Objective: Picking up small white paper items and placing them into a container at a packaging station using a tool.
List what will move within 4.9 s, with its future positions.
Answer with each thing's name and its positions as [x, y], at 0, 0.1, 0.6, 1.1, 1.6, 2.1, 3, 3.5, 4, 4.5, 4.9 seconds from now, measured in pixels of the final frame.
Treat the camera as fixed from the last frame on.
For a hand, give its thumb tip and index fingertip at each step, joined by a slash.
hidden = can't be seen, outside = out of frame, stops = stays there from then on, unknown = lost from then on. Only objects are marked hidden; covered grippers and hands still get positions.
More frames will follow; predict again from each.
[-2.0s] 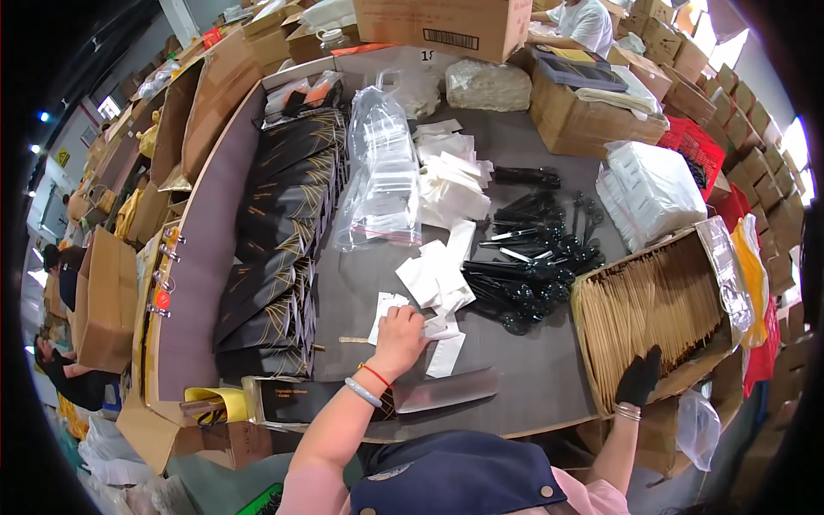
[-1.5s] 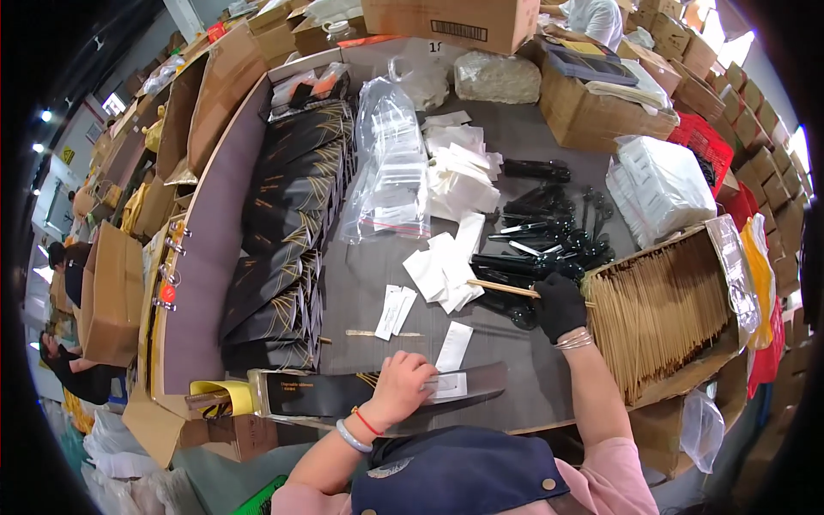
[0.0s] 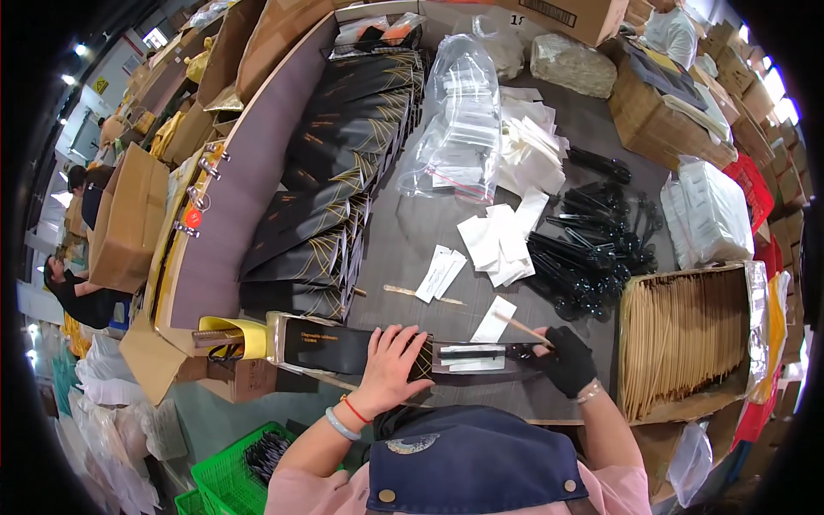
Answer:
curved metal guide tool: [487, 359] [487, 359] [487, 359] [487, 359] [487, 359] [487, 359] [480, 362] [519, 345] [517, 349] [525, 338] [498, 362]
pile of black and gold sleeves: [332, 178] [332, 178] [332, 178] [332, 178] [332, 178] [332, 178] [332, 178] [333, 161] [355, 110] [354, 134] [354, 134]
black and gold cutlery sleeve: [358, 350] [358, 350] [365, 351] [369, 349] [368, 351] [369, 350] [376, 357] hidden hidden hidden hidden
pair of wooden chopsticks: [528, 331] [525, 354] [505, 358] [503, 357] [525, 348] [514, 363] hidden hidden hidden hidden hidden
left hand: [427, 383]/[425, 335] [428, 383]/[425, 335] [437, 384]/[435, 336] [443, 383]/[443, 335] [439, 381]/[455, 351] [438, 381]/[456, 351] [447, 368]/[462, 357] [339, 312]/[302, 247] [377, 186]/[345, 131] [378, 262]/[375, 230] [433, 361]/[402, 323]
right hand: [537, 353]/[539, 339] [543, 362]/[541, 342] [513, 368]/[504, 351] [515, 374]/[516, 343] [535, 366]/[539, 353] [525, 368]/[521, 352] [479, 380]/[491, 344] [529, 378]/[554, 353] [525, 379]/[551, 354] [533, 376]/[557, 353] [515, 388]/[533, 352]

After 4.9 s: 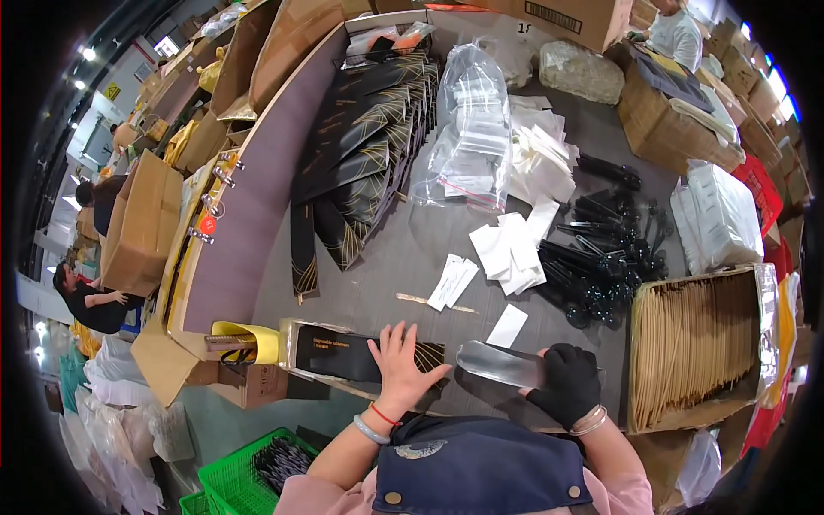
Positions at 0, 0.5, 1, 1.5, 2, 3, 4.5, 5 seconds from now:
curved metal guide tool: [509, 367] [506, 369] [501, 374] [524, 374] [524, 374] [524, 374] [524, 374] [502, 368]
black and gold cutlery sleeve: [367, 357] [369, 355] [367, 356] [378, 359] [378, 359] [378, 359] [390, 362] [378, 348]
pair of wooden chopsticks: hidden hidden hidden hidden hidden [569, 294] [502, 373] hidden
folded white napkin: [507, 326] [507, 326] [507, 326] [507, 326] [507, 326] [505, 369] hidden hidden
left hand: [444, 367]/[414, 329] [447, 368]/[415, 326] [446, 369]/[414, 326] [433, 296]/[426, 280] [492, 335]/[480, 327] [478, 380]/[499, 364] [462, 391]/[477, 350] [440, 372]/[453, 365]
right hand: [526, 394]/[544, 358] [523, 396]/[538, 358] [515, 399]/[527, 362] [603, 361]/[620, 349] [662, 374]/[666, 372] [581, 305]/[587, 306] [518, 379]/[522, 371] [511, 388]/[527, 354]

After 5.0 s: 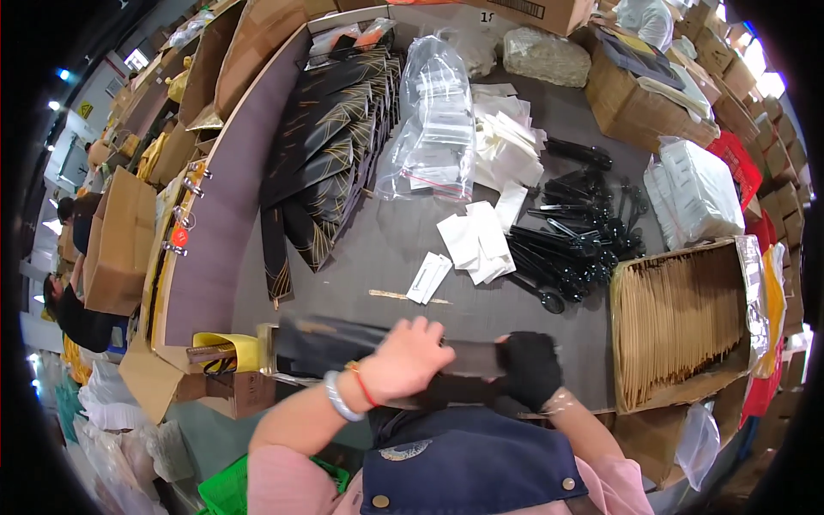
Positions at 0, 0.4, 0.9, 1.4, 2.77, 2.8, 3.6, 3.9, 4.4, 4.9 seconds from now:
curved metal guide tool: [476, 359] [493, 350] [479, 356] [435, 360] [506, 348] stops
black and gold cutlery sleeve: [354, 348] [293, 266] stops
white toothpick packet: hidden hidden hidden hidden hidden hidden [414, 294] [441, 299] [460, 300] [461, 310]
bunch of white toothpick packets: hidden hidden hidden hidden [422, 193] [422, 191] [410, 249] stops
small heap of white napkins: [476, 243] [476, 243] [476, 243] [476, 243] [469, 231] [467, 233] [483, 279] stops
left hand: [419, 367]/[431, 359] [417, 357]/[393, 322] [427, 363]/[392, 323] [427, 348]/[401, 309] [432, 215]/[422, 185] [431, 222]/[420, 191] [404, 311]/[400, 298] [423, 306]/[420, 298] [445, 315]/[451, 294] [446, 316]/[450, 297]
right hand: [493, 378]/[505, 343] [510, 380]/[525, 342] [500, 387]/[510, 347] [439, 381]/[445, 340] [467, 280]/[479, 244] [467, 280]/[475, 245] [664, 360]/[678, 352] [668, 354]/[671, 353] [588, 299]/[593, 288] [592, 284]/[597, 280]

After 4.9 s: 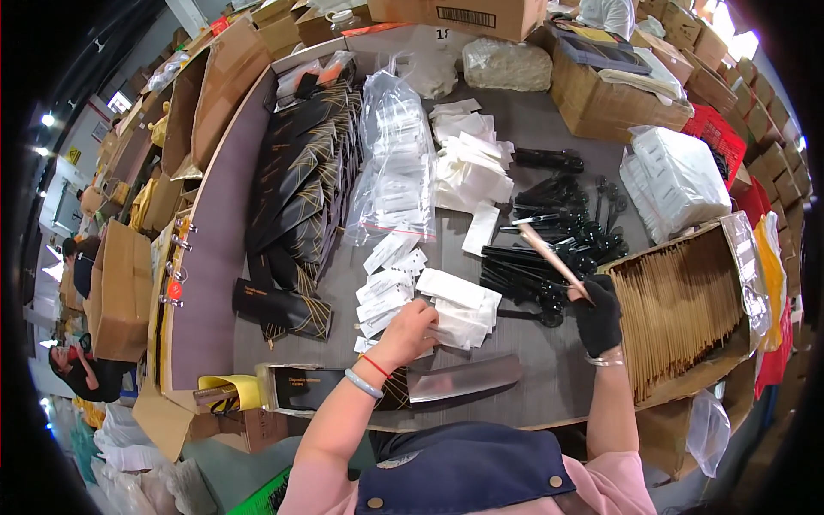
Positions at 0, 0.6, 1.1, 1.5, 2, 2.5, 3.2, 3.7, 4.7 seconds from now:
pair of wooden chopsticks: [559, 264] [603, 284] [566, 291] [577, 288] [603, 288] [593, 290] [590, 289] [574, 296] [453, 384]
black plastic spoon: [530, 315] [525, 311] [499, 345] [505, 332] [529, 328] [515, 334] [515, 331] [505, 351] hidden
folded white napkin: hidden [459, 354] [459, 354] [471, 357] [466, 365] [470, 375] [484, 364] [479, 376] hidden
white toothpick packet: [444, 333] [445, 334] [461, 385] [467, 384] [467, 384] [467, 384] hidden hidden hidden
left hand: [433, 341]/[434, 322] [433, 349]/[437, 328] [441, 401]/[449, 381] [456, 362]/[448, 349] [450, 350]/[446, 340] [454, 383]/[463, 361] [466, 375]/[474, 355] [462, 405]/[470, 383] [433, 406]/[431, 364]
right hand: [572, 293]/[577, 289] [574, 326]/[575, 322] [546, 343]/[543, 344] [553, 338]/[548, 338] [571, 335]/[568, 333] [566, 338]/[561, 336] [563, 336]/[558, 335] [553, 345]/[550, 346] [472, 391]/[460, 379]

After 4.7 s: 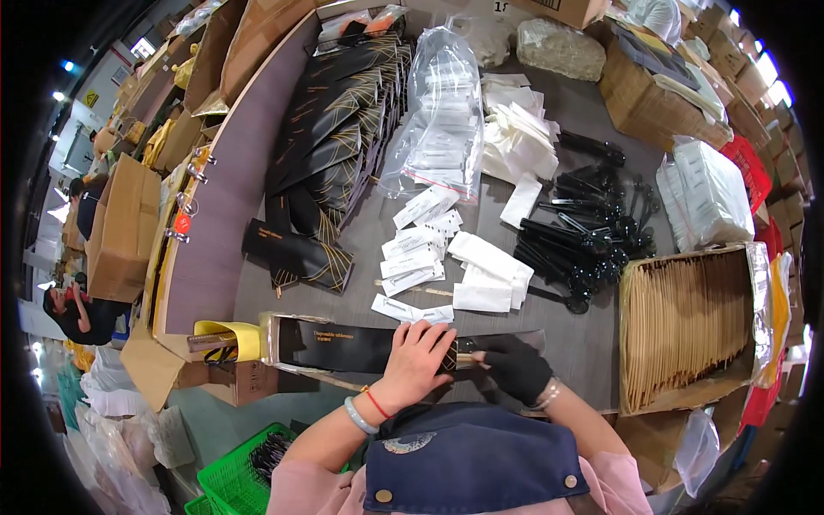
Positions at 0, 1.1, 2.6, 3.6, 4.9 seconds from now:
black and gold cutlery sleeve: [367, 349] [296, 262] stops
black and gold cutlery sleeve: hidden [348, 344] [325, 342] [325, 342] [344, 348]
pair of wooden chopsticks: hidden hidden hidden [596, 277] [475, 334]
white napkin with toothpick packet: hidden hidden [452, 292] [468, 241] [453, 353]
left hand: [445, 377]/[451, 332] [428, 354]/[393, 311] [442, 311]/[446, 289] [453, 256]/[443, 258] [422, 384]/[426, 348]
right hand: [487, 367]/[479, 352] [512, 374]/[523, 332] [639, 354]/[649, 343] [588, 316]/[590, 313] [514, 352]/[512, 336]

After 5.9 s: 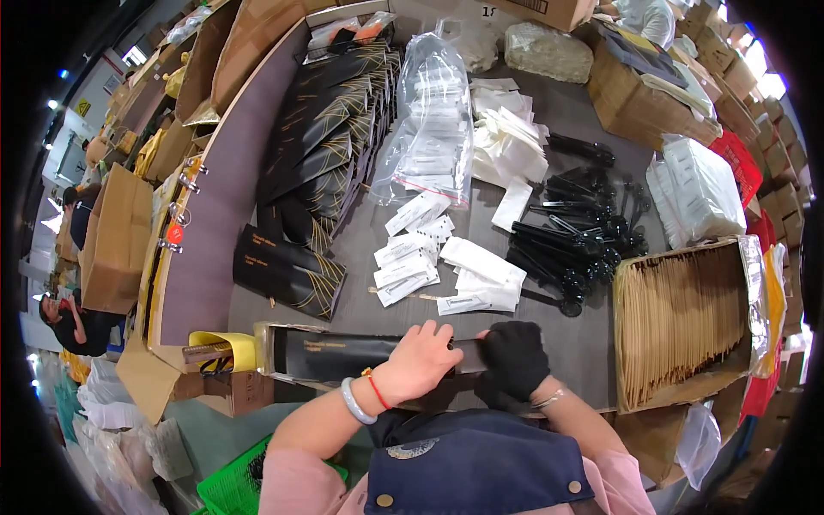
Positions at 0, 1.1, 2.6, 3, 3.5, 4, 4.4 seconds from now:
curved metal guide tool: [471, 355] [460, 358] [476, 360] [476, 360] [476, 360] [476, 360] [493, 342]
black and gold cutlery sleeve: [360, 357] [290, 257] stops
black and gold cutlery sleeve: hidden [343, 353] [343, 353] [343, 353] [347, 355] [372, 354] [330, 326]
pair of wooden chopsticks: hidden hidden [561, 275] [531, 317] [476, 360] hidden hidden
black plastic spoon: hidden hidden [551, 303] [495, 351] [463, 350] hidden hidden
white napkin with toothpick packet: hidden hidden [486, 331] [467, 360] [454, 364] hidden hidden
left hand: [433, 369]/[448, 358] [410, 318]/[397, 291] [466, 345]/[465, 330] [443, 397]/[454, 370] [416, 389]/[418, 347] [449, 372]/[460, 334] [403, 349]/[414, 340]
right hand: [483, 373]/[487, 339] [482, 361]/[490, 327] [580, 305]/[583, 301] [543, 351]/[544, 350] [515, 363]/[505, 346] [467, 372]/[474, 356] [508, 376]/[519, 339]

